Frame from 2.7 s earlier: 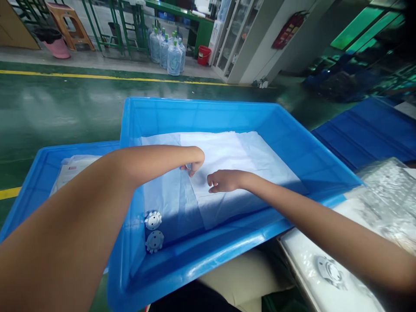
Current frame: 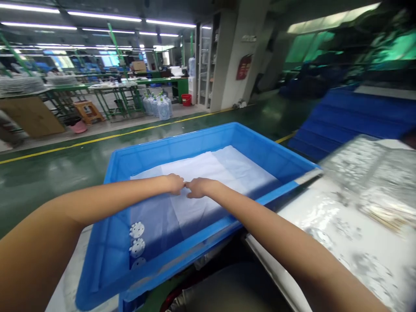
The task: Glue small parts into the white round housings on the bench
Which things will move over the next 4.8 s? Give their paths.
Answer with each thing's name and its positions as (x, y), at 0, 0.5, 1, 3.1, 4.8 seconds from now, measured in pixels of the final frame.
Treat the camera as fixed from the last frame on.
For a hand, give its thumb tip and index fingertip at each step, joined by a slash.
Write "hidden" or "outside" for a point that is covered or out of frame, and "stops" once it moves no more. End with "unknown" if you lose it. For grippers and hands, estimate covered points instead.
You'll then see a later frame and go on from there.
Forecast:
right hand: (188, 196)/(188, 189) outside (286, 257)/(289, 251) (200, 179)/(200, 181) unknown

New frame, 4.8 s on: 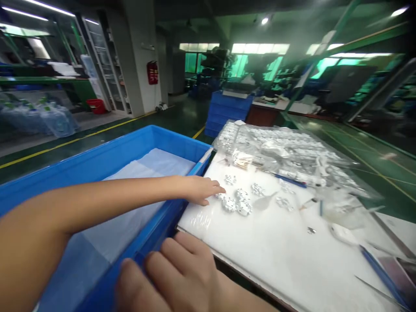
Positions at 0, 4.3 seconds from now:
left hand: (208, 203)/(223, 193) (199, 137)/(204, 135)

